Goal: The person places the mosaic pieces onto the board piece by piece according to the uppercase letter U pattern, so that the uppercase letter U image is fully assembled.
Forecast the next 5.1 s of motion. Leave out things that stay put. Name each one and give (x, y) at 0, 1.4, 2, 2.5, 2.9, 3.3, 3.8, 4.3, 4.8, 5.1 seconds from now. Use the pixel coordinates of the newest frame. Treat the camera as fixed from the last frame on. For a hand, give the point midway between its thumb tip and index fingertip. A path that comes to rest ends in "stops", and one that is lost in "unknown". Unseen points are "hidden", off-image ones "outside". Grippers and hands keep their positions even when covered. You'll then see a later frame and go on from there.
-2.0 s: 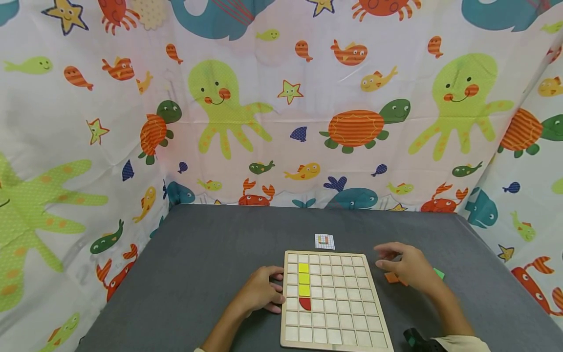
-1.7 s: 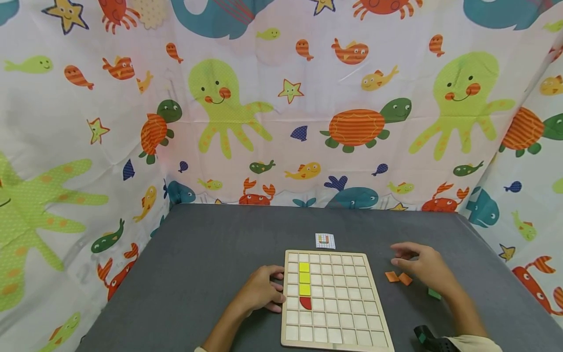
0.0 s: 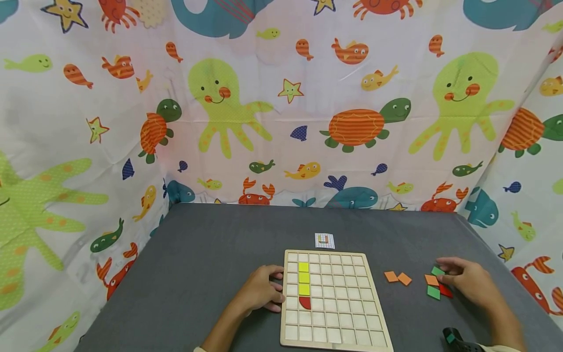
green square tile: (438, 272) (408, 263) (375, 263) (352, 268) (335, 279) (324, 289) (319, 300) stops
right hand: (435, 268) (407, 262) (374, 262) (351, 268) (335, 277) (324, 288) (317, 298) (317, 303) (319, 299) (328, 288)

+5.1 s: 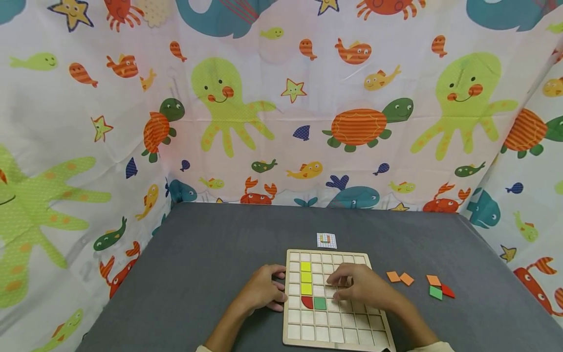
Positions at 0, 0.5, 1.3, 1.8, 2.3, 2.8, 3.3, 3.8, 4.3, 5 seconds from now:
green square tile: (435, 292) (435, 292) (435, 292) (437, 293) (437, 294) (431, 293) (405, 294) (380, 292) (358, 295) (339, 301)
right hand: (330, 288) (358, 281) (408, 284) (427, 288) (431, 291) (426, 291) (400, 291) (377, 291) (355, 295) (336, 300)

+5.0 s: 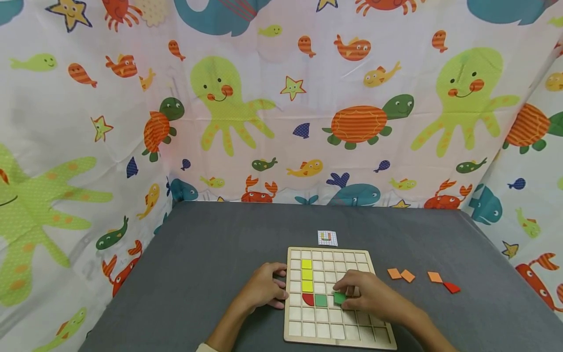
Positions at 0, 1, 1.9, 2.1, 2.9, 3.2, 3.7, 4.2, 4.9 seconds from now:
red quarter-circle tile: (451, 287) (451, 287) (451, 287) (451, 287) (451, 287) (451, 287) (451, 287) (450, 291) (445, 298)
right hand: (337, 297) (333, 298) (344, 290) (353, 287) (398, 283) (413, 281) (431, 280) (439, 286) (438, 294)

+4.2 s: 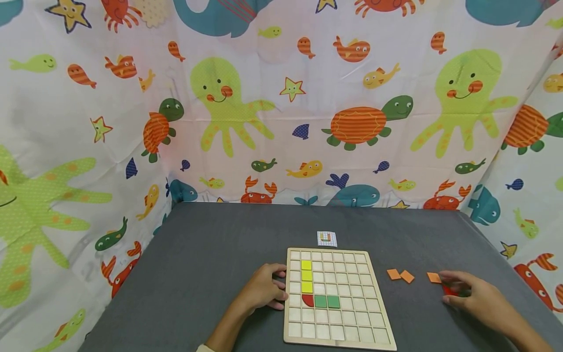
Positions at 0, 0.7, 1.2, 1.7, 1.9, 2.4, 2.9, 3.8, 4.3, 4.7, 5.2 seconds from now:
red quarter-circle tile: (449, 291) (444, 298) (442, 300) (425, 296) (413, 293) (383, 292) (361, 295) (349, 301) stops
right hand: (438, 286) (437, 294) (436, 296) (419, 291) (408, 288) (377, 288) (357, 293) (346, 297) stops

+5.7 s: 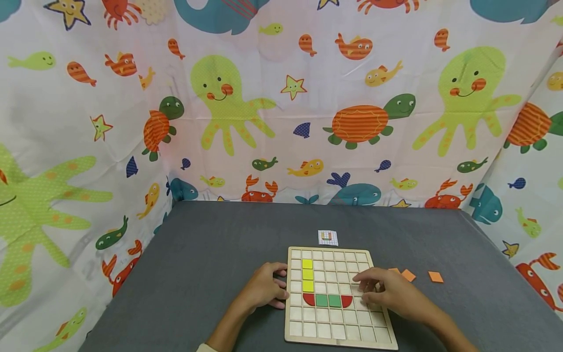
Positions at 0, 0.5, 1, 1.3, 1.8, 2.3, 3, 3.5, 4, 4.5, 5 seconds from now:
orange square tile: (435, 277) (435, 277) (435, 277) (436, 276) (436, 283) (419, 279) (374, 280) (358, 283) (348, 286) stops
right hand: (356, 288) (387, 278) (419, 274) (428, 274) (432, 279) (418, 275) (373, 277) (356, 281) (347, 284) stops

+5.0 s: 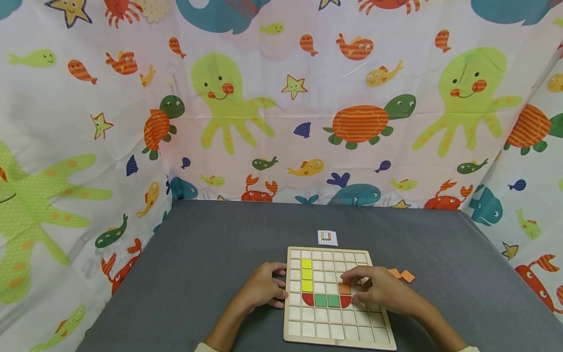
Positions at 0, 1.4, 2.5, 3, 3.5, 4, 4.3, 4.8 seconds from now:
orange square tile: (407, 276) (407, 276) (409, 281) (406, 283) (387, 277) (368, 275) (360, 275) (347, 275)
right hand: (346, 287) (393, 274) (405, 279) (404, 279) (385, 274) (366, 272) (358, 271) (347, 271)

